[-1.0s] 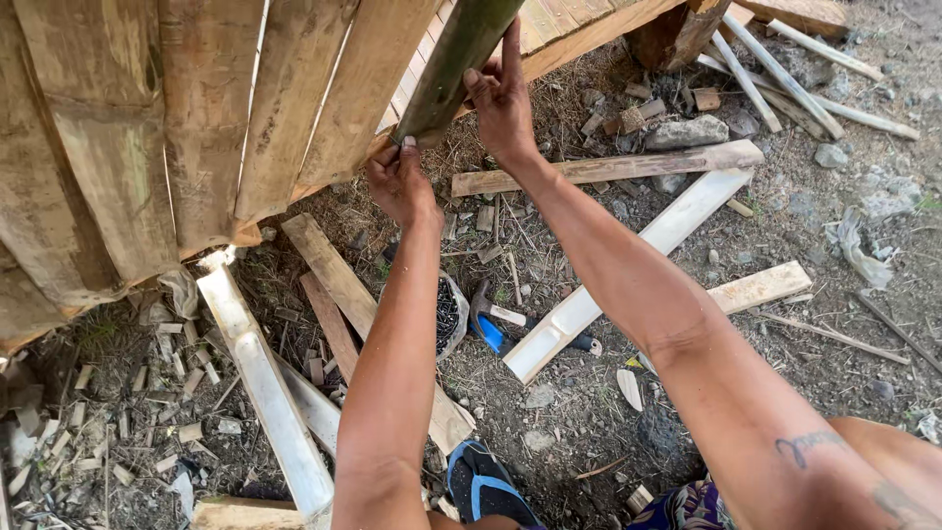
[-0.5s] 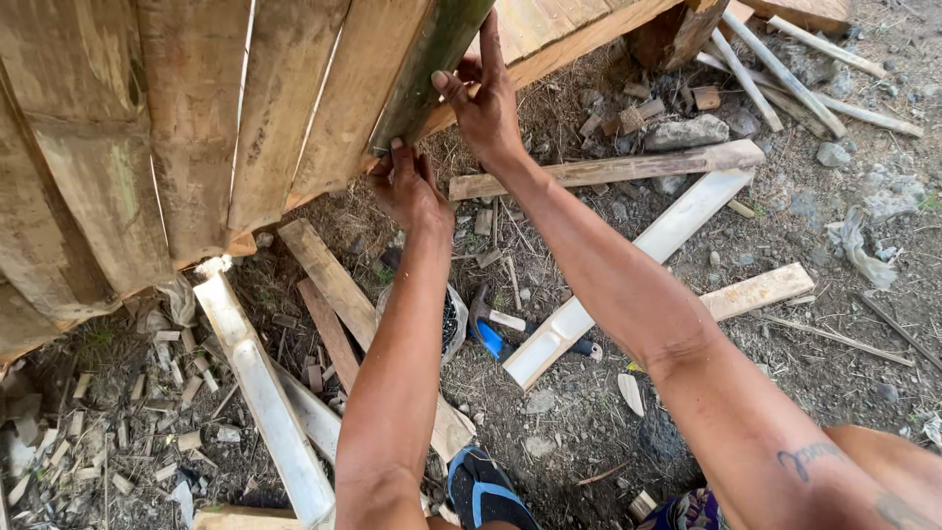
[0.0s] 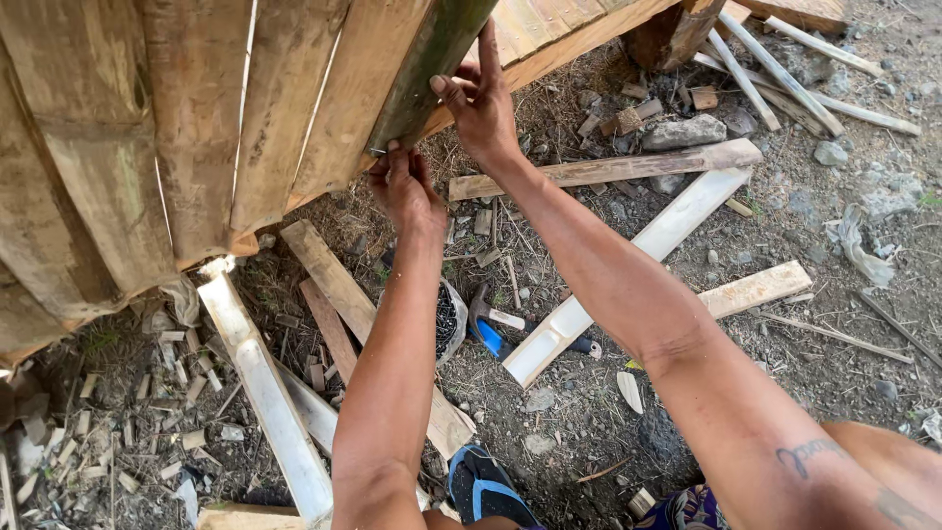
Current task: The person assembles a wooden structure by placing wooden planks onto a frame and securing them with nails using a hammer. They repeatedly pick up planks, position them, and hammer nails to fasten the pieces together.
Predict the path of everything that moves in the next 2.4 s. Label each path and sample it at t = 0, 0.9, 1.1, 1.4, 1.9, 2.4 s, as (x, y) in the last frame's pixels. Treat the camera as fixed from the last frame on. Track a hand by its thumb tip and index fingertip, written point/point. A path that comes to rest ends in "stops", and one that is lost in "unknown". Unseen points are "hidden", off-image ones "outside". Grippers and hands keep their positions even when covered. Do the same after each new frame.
dark green bamboo slat: (433, 62) (429, 68) (426, 60) (529, 82) (455, 149) (515, 90)
small metal nail: (378, 150) (378, 143) (377, 139) (341, 153) (252, 186) hidden
left hand: (392, 146)/(383, 154) (392, 144)/(384, 151) (396, 145)/(388, 150) (386, 158)/(367, 152) (268, 173)/(267, 182) (375, 178)/(376, 178)
right hand: (433, 82)/(492, 14) (438, 80)/(487, 13) (440, 77)/(480, 11) (525, 157)/(529, 108) (626, 135)/(594, 115) (479, 127)/(509, 120)

